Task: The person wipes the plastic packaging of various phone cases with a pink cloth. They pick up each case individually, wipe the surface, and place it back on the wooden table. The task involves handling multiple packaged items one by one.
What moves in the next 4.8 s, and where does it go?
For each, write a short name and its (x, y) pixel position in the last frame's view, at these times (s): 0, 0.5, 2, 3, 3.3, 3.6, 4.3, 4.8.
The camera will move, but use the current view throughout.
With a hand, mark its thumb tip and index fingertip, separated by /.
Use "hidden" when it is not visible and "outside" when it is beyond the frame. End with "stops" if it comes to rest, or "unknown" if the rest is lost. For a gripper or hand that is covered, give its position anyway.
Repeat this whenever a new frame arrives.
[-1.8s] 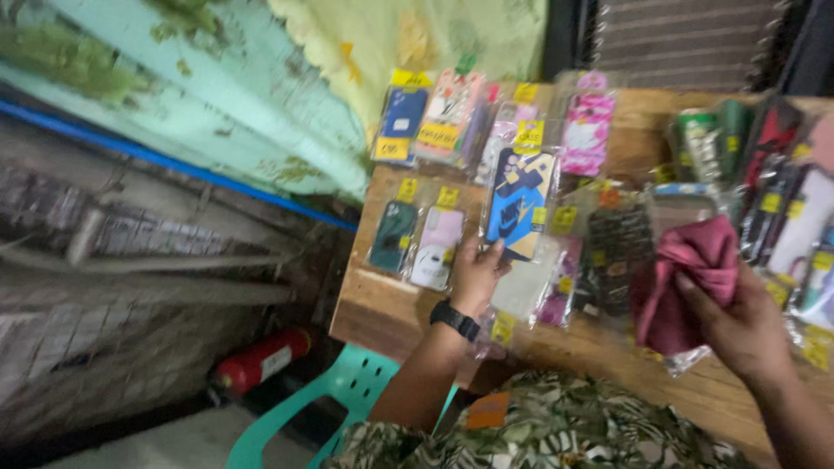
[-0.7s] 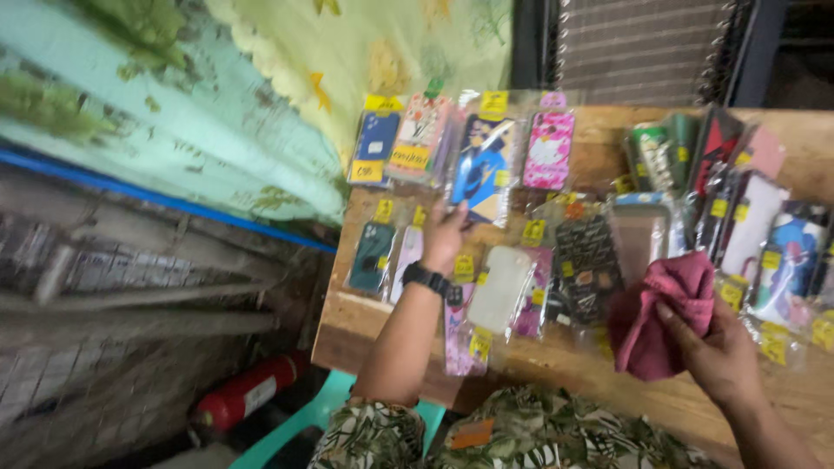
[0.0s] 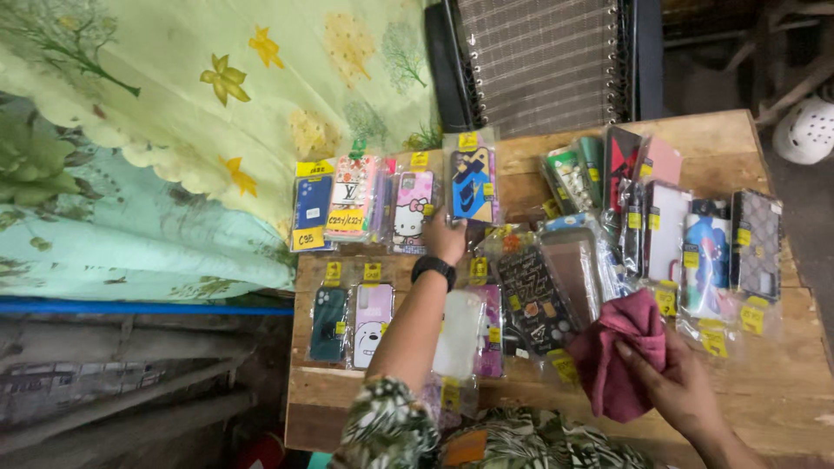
pink cloth: (620, 354) (608, 348) (477, 347) (592, 355) (629, 328) (567, 328) (616, 326) (658, 316)
plain white phone case: (457, 334) (457, 334) (462, 299) (541, 291) (489, 319) (545, 280) (576, 321) (514, 302)
left hand: (463, 224)/(447, 211) (443, 304)/(435, 283) (469, 394)/(493, 292) (535, 321)/(520, 282) (489, 298)/(475, 268) (574, 356)/(580, 350) (550, 346)/(537, 315) (500, 333)/(500, 312)
right hand: (624, 352)/(623, 335) (611, 346)/(615, 324) (480, 389)/(480, 319) (598, 321)/(600, 313) (630, 329)/(628, 305) (550, 331)/(592, 276) (594, 315)/(589, 311) (662, 300)/(656, 292)

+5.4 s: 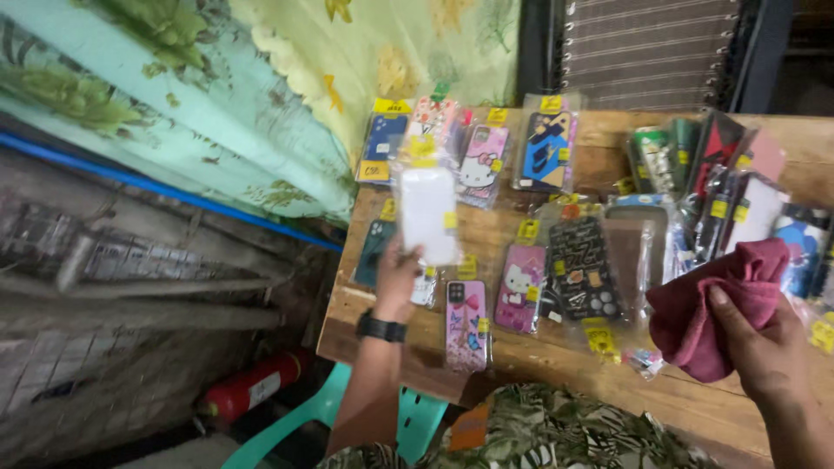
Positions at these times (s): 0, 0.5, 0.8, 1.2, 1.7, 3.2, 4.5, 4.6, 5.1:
pink cloth: (714, 307) (706, 297) (714, 303) (715, 305) (707, 298) (653, 318) (615, 254) (571, 278) (539, 305)
plain white phone case: (427, 215) (371, 253) (379, 248) (381, 240) (380, 238) (372, 249) stops
pink butterfly phone case: (467, 324) (467, 324) (467, 324) (467, 324) (467, 324) (456, 305) (543, 236) (527, 254) (459, 275)
left hand: (423, 246)/(412, 227) (365, 268)/(354, 258) (367, 266)/(352, 248) (396, 259)/(359, 236) (399, 262)/(360, 238) (458, 305)/(458, 281) (537, 231)/(537, 208) (531, 231)/(522, 206) (462, 261)/(441, 233)
right hand: (721, 293)/(722, 282) (706, 287)/(707, 285) (717, 289)/(715, 285) (714, 294)/(712, 292) (707, 289)/(708, 287) (655, 303)/(651, 295) (615, 261)/(619, 244) (569, 285)/(570, 255) (547, 336)/(527, 294)

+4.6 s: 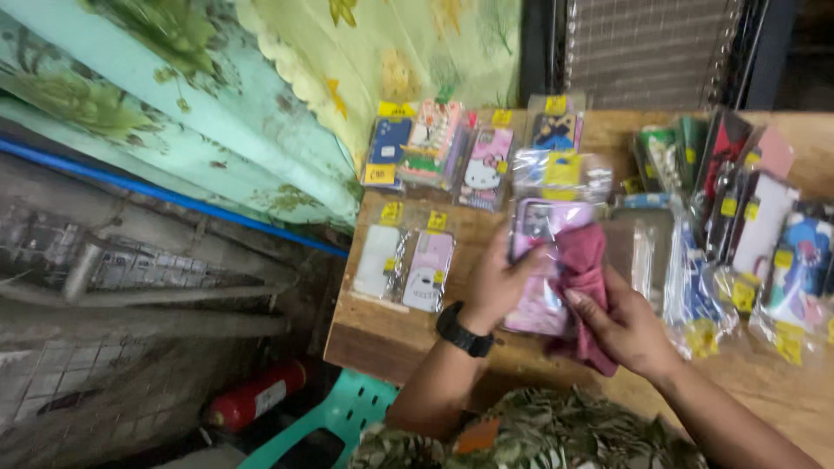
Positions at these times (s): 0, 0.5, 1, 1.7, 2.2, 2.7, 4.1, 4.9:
pink cloth: (584, 289) (551, 317) (576, 316) (609, 312) (577, 258) (714, 254) (653, 270) (627, 295)
pink butterfly phone case: (547, 266) (471, 288) stops
magenta Hello Kitty phone case: (533, 287) (533, 287) (533, 287) (535, 287) (604, 207) (629, 313) (645, 236) (599, 247)
black phone case with lettering and doodles: (591, 266) (591, 266) (597, 262) (627, 270) hidden hidden hidden hidden
left hand: (543, 243)/(533, 219) (471, 273)/(450, 245) (535, 296)/(508, 266) (527, 281)/(518, 264) (537, 285)/(565, 239) (589, 302)/(591, 253) (614, 272)/(606, 258) (579, 271)/(581, 258)
right hand: (582, 297)/(582, 266) (560, 348)/(539, 306) (580, 331)/(572, 300) (615, 338)/(619, 292) (533, 323)/(546, 255) (737, 236)/(707, 227) (631, 286)/(629, 269) (616, 284)/(615, 273)

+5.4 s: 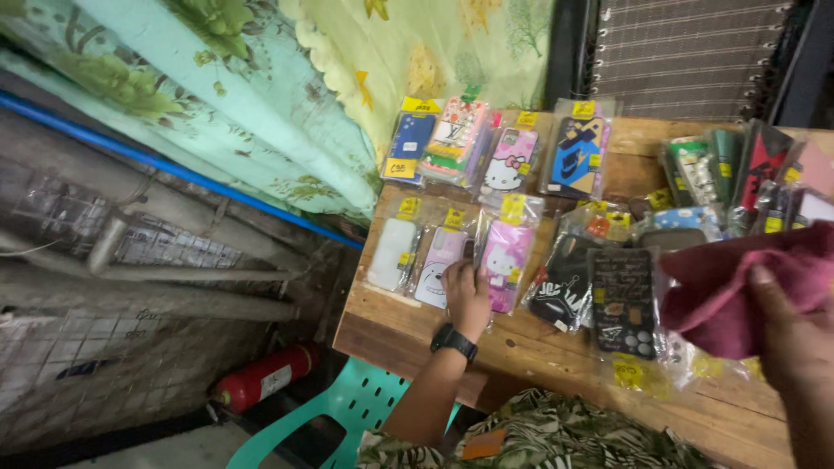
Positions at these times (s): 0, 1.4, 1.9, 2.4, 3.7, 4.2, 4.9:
pink cloth: (740, 289) (704, 345) (736, 362) (636, 355) (701, 292) (719, 268) (785, 258)
magenta Hello Kitty phone case: (503, 264) (577, 155) (581, 165) stops
black Jordan phone case: (564, 281) (564, 281) (564, 281) (540, 288) (634, 333) (630, 321) (648, 325)
left hand: (483, 271)/(477, 263) (554, 176)/(541, 154) (575, 304)/(544, 263) (540, 299)/(543, 283) (632, 308)/(651, 300) (635, 304)/(646, 294) (649, 308)/(652, 276)
right hand: (761, 270)/(761, 257) (713, 344)/(712, 336) (752, 345)/(749, 336) (632, 349)/(645, 326) (684, 275)/(676, 262) (702, 257)/(701, 244) (801, 240)/(795, 233)

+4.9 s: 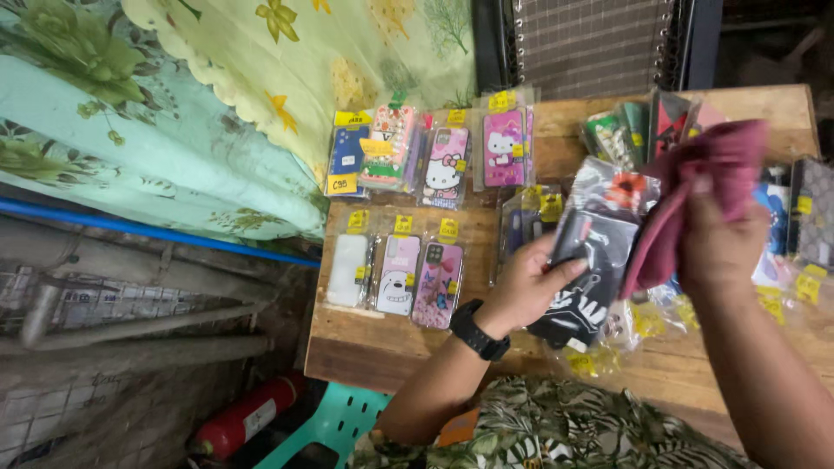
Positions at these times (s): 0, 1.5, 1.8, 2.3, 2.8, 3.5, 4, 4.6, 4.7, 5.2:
pink cloth: (691, 195) (710, 261) (696, 297) (693, 296) (671, 297) (619, 320) (646, 331) (555, 262) (570, 241) (637, 225)
black Jordan phone case: (586, 279) (493, 137) (502, 148) stops
plain violet-blue phone case: (511, 237) (511, 237) (511, 237) (511, 237) (511, 237) (526, 269) (488, 261) (597, 215) (598, 311) (593, 276)
black phone case with lettering and doodles: (565, 276) (565, 276) (565, 276) (565, 276) (565, 276) (582, 315) (611, 339) (627, 376) stops
translucent brownish-pink phone case: hidden (604, 284) (604, 284) (604, 284) (604, 284) (603, 285) (624, 299) hidden hidden hidden
left hand: (585, 264)/(585, 234) (492, 163)/(476, 152) (493, 165)/(479, 153) (506, 190)/(491, 173) (518, 276)/(502, 260) (532, 295)/(532, 284) (484, 272)/(460, 256) (583, 290)/(599, 252) (592, 310)/(603, 277) (580, 303)/(576, 240)
right hand: (699, 177)/(694, 172) (710, 255)/(715, 250) (699, 289)/(699, 288) (689, 289)/(694, 286) (649, 308)/(689, 294) (594, 342)/(639, 307) (652, 356)/(676, 320) (548, 291)/(547, 240) (580, 243)/(580, 204) (653, 207)/(652, 188)

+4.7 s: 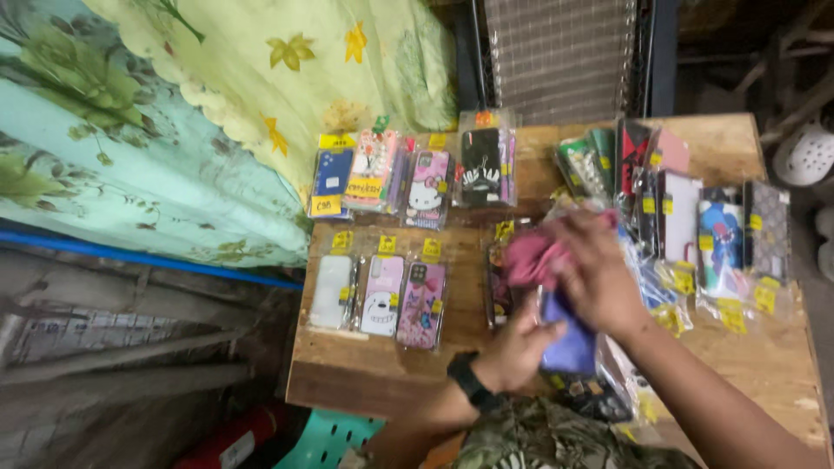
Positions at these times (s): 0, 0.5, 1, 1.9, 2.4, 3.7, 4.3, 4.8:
pink cloth: (541, 254) (603, 238) (605, 249) (703, 194) (563, 222) (617, 295) (562, 218) (566, 302)
plain violet-blue phone case: (568, 319) (560, 286) (556, 299) (508, 291) (559, 301) (562, 210) (548, 240) (535, 267)
left hand: (565, 320)/(575, 288) (553, 313)/(547, 253) (558, 292)/(561, 261) (504, 228)/(494, 228) (564, 251)/(567, 252) (596, 277)/(621, 273) (528, 244)/(545, 217) (511, 224)/(476, 183)
right hand: (550, 256)/(550, 219) (617, 221)/(615, 203) (593, 234)/(585, 227) (726, 213)/(722, 186) (569, 237)/(580, 205) (587, 175)/(603, 144) (556, 258)/(574, 215) (552, 296)/(549, 256)

